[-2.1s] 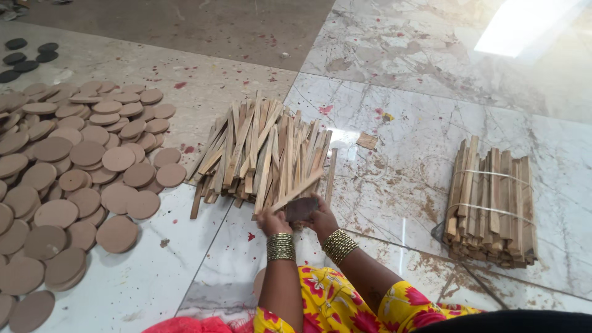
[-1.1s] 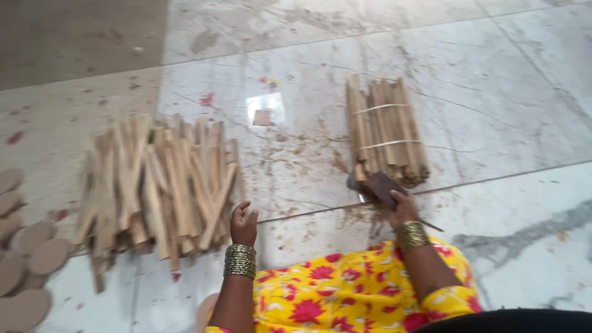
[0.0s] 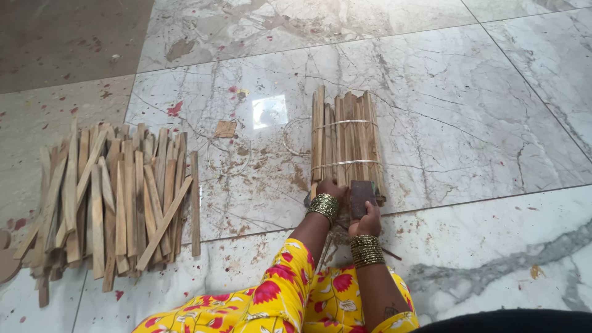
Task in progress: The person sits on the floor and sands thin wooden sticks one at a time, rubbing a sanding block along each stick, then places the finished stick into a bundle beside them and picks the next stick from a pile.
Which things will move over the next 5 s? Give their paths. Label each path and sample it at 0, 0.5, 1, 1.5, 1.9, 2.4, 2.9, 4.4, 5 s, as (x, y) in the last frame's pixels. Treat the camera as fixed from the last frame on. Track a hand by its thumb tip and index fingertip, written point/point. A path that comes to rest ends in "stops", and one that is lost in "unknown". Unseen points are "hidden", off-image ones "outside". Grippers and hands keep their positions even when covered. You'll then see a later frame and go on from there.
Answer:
dark brown sanding block: (362, 198) (357, 203) (301, 222) (245, 242) (254, 231) (281, 227) (258, 228) (272, 232) (254, 226)
thin wooden stick: hidden (330, 204) (288, 231) (229, 254) (227, 245) (227, 243) (226, 244) (217, 246) (213, 242)
left hand: (352, 184)/(337, 178) (335, 254)/(325, 247) (259, 261)/(260, 261) (176, 257)/(183, 252) (180, 245)/(189, 237) (182, 244)/(189, 227) (179, 247)/(185, 226) (168, 243)/(176, 234) (160, 245)/(175, 245)
right hand: (371, 197)/(370, 194) (355, 207)/(365, 193) (300, 227)/(299, 212) (252, 252)/(252, 240) (261, 244)/(251, 222) (270, 239)/(271, 221) (264, 238)/(254, 218) (265, 233)/(267, 220) (255, 233)/(242, 215)

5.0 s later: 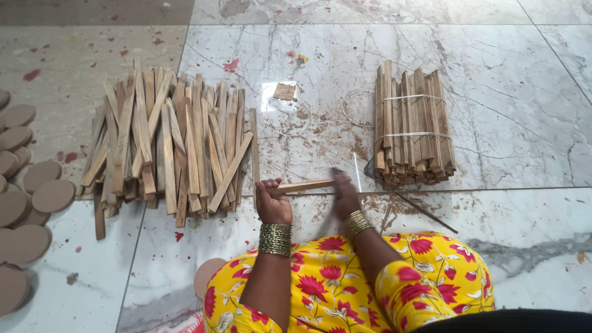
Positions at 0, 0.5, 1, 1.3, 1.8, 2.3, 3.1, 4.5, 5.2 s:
dark brown sanding block: (338, 179) (278, 185) (323, 180) (283, 179) (296, 177) (332, 177) (290, 182) (298, 185) (311, 189)
thin wooden stick: (306, 186) (311, 184) (307, 183) (297, 184) (306, 181) (301, 181) (295, 179) (293, 194) (295, 197)
left hand: (255, 182)/(267, 185) (266, 181)/(271, 169) (264, 180)/(265, 164) (250, 180)/(252, 164) (258, 176)/(265, 162) (254, 177)/(263, 176) (256, 182)/(261, 169) (260, 186)/(267, 200) (273, 188)/(279, 203)
right hand: (338, 186)/(328, 166) (299, 203)/(291, 187) (330, 187)/(320, 176) (305, 198)/(288, 180) (310, 189)/(301, 175) (331, 180)/(324, 172) (305, 198)/(298, 179) (311, 196)/(306, 181) (319, 196)/(315, 182)

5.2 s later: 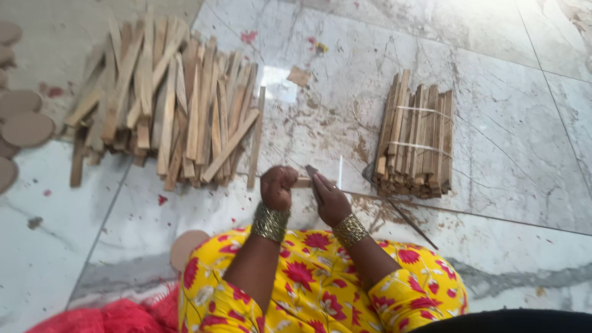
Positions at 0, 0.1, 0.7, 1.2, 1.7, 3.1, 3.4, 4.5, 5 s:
dark brown sanding block: (313, 179) (316, 177) (335, 181) (329, 184) (304, 170) (324, 181) (328, 181) (325, 170) (318, 173)
thin wooden stick: (301, 183) (302, 182) (305, 179) (306, 177) (302, 177) (294, 182) (294, 172) stops
left hand: (280, 169)/(283, 186) (277, 168)/(282, 184) (277, 166)/(279, 161) (274, 160)/(275, 154) (283, 165)/(283, 165) (232, 164)/(247, 171) (237, 162)/(249, 171) (239, 158)/(251, 167) (240, 158)/(251, 166)
right hand: (320, 187)/(318, 172) (320, 187)/(319, 172) (330, 187)/(332, 176) (324, 195)/(331, 180) (308, 186)/(312, 168) (320, 194)/(322, 171) (327, 191)/(332, 169) (329, 176)/(324, 163) (326, 186)/(321, 165)

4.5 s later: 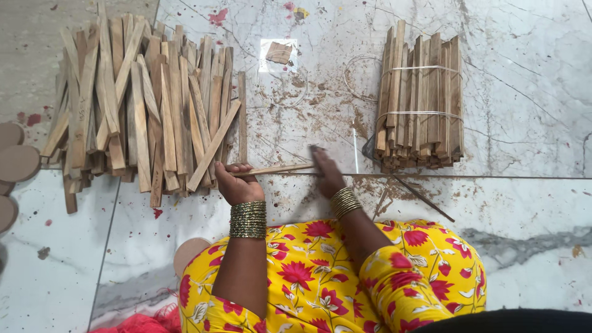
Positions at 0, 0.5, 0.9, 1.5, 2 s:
left hand: (215, 164)/(230, 172) (218, 164)/(231, 171) (218, 164)/(234, 170) (227, 163)/(243, 167) (229, 160)/(246, 164)
right hand: (322, 163)/(315, 149) (321, 174)/(312, 153) (323, 170)/(318, 149) (325, 174)/(323, 151) (326, 174)/(320, 152)

